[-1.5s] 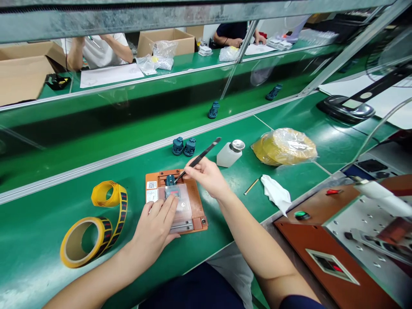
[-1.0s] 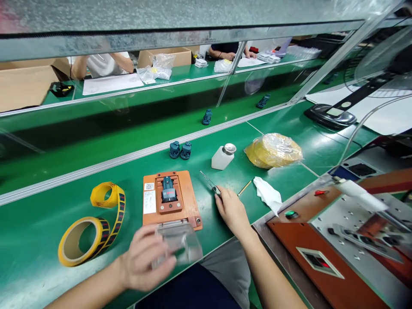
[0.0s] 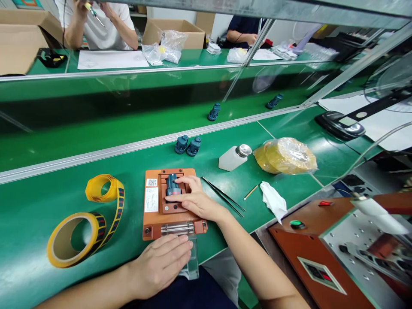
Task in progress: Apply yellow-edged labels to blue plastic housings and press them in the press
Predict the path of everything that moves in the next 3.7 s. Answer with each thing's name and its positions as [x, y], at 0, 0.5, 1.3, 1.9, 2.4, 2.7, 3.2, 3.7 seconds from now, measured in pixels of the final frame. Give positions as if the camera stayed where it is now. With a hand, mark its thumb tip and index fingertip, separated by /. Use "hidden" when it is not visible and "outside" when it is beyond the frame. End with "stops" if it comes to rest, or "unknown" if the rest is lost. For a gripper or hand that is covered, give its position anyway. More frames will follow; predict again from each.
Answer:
blue plastic housing: [173, 187] [173, 185] [186, 198] [177, 207] [170, 204] [172, 201] [182, 199] [195, 202]
left hand: [178, 260]/[193, 254] [165, 209]/[172, 199] [185, 188]/[187, 173] [186, 187]/[181, 188] [176, 184]/[172, 192] [174, 179]/[172, 187] [183, 188]/[178, 176] [191, 195]/[189, 171]
right hand: [179, 200]/[167, 196] [167, 202]/[179, 189] [187, 204]/[183, 195] [190, 194]/[168, 202] [172, 210]/[170, 207] [173, 222]/[170, 198] [180, 219]/[186, 190] [195, 214]/[206, 197]

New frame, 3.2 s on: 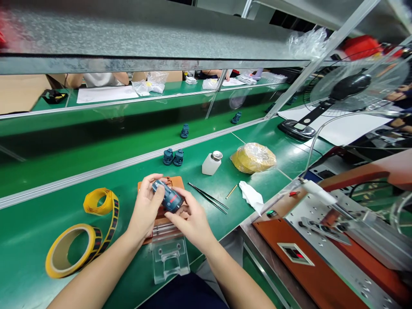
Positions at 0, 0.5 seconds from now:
blue plastic housing: [167, 197] [176, 196]
left hand: [166, 185]/[163, 178] [172, 189]/[171, 173]
right hand: [167, 213]/[171, 190] [179, 208]/[183, 190]

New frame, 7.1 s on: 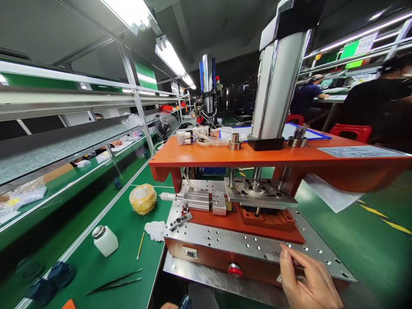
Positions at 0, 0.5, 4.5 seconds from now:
right hand: [282, 248]/[280, 247] [266, 213]/[259, 200] outside

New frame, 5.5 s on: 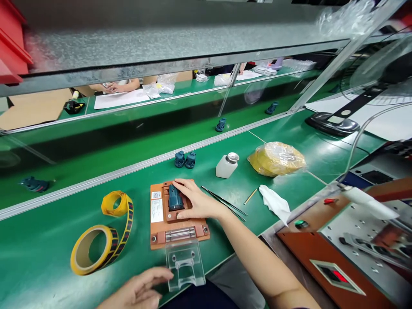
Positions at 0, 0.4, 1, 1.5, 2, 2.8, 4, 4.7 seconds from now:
black tweezers: [223, 203] [223, 203] [217, 196] [227, 180] [161, 183] [176, 173] [192, 175] [190, 173]
clear hinged jig cover: [185, 264] [182, 247] [179, 217] stops
yellow label roll: [92, 249] [92, 249] [92, 249] [93, 250] [91, 260] [92, 249] stops
dark label with red lettering: hidden hidden hidden hidden hidden [149, 198] [175, 202] [176, 201]
left hand: [158, 293]/[170, 276] [143, 260]/[164, 239] [145, 207]/[147, 201] [135, 203]/[134, 199] [115, 210]/[113, 211] [132, 199]/[127, 198] [178, 241]/[180, 224] [183, 238]/[181, 215]
right hand: [176, 219]/[171, 182] [183, 204]/[174, 191] [226, 203]/[226, 199] [224, 188]/[218, 184] [144, 194]/[146, 187] [156, 186]/[162, 185] [181, 184]/[185, 184] [181, 184]/[184, 183]

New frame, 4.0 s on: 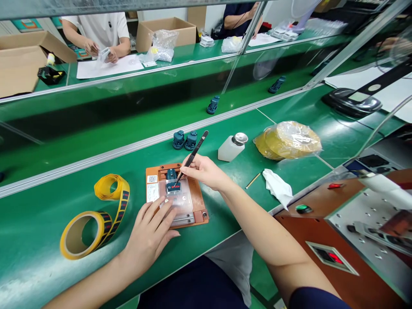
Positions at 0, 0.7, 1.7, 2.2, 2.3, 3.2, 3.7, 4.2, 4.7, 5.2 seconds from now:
black tweezers: [191, 158] [189, 156] [228, 160] [226, 179] [234, 180] stops
clear hinged jig cover: [177, 203] [177, 203] [176, 198] [183, 248] stops
blue plastic housing: [172, 181] [172, 181] [172, 181] [172, 181] [172, 181] [172, 181] [170, 181] [183, 190] [186, 211] [172, 189]
dark label with red lettering: [173, 187] [174, 187] [173, 187] [173, 187] [173, 187] [173, 187] [172, 189] [186, 199] hidden hidden
left hand: [174, 227]/[177, 211] [180, 224]/[178, 201] [177, 206]/[165, 174] [174, 263]/[192, 263] [175, 263]/[193, 261] [173, 263]/[192, 262] [156, 209]/[157, 195] [174, 190]/[180, 179] [180, 197]/[188, 193] [172, 186]/[179, 187]
right hand: [180, 169]/[183, 169] [180, 169]/[182, 167] [214, 170]/[212, 164] [222, 183]/[215, 171] [205, 190]/[194, 180] [186, 194]/[176, 186] [168, 199]/[176, 183] [182, 219]/[193, 190] [188, 217]/[184, 204] [334, 265]/[269, 235]

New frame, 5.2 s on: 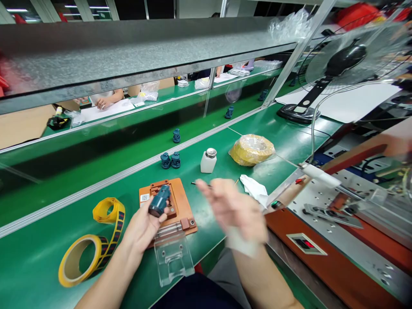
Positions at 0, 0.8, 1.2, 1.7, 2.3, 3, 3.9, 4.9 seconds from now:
blue plastic housing: [160, 201] [163, 194] [168, 192] [166, 191] [170, 196] stops
small dark rectangular piece: hidden [191, 194] [190, 187] [185, 198] [178, 208] [175, 205] stops
left hand: [159, 198]/[165, 198] [158, 191]/[160, 184] [164, 191]/[162, 181] [161, 190]/[160, 180] [166, 195]/[164, 184] stops
right hand: [232, 214]/[218, 215] [189, 198]/[190, 191] [192, 199]/[189, 185] [188, 194]/[188, 191] [177, 207]/[182, 192] [175, 205]/[181, 189] stops

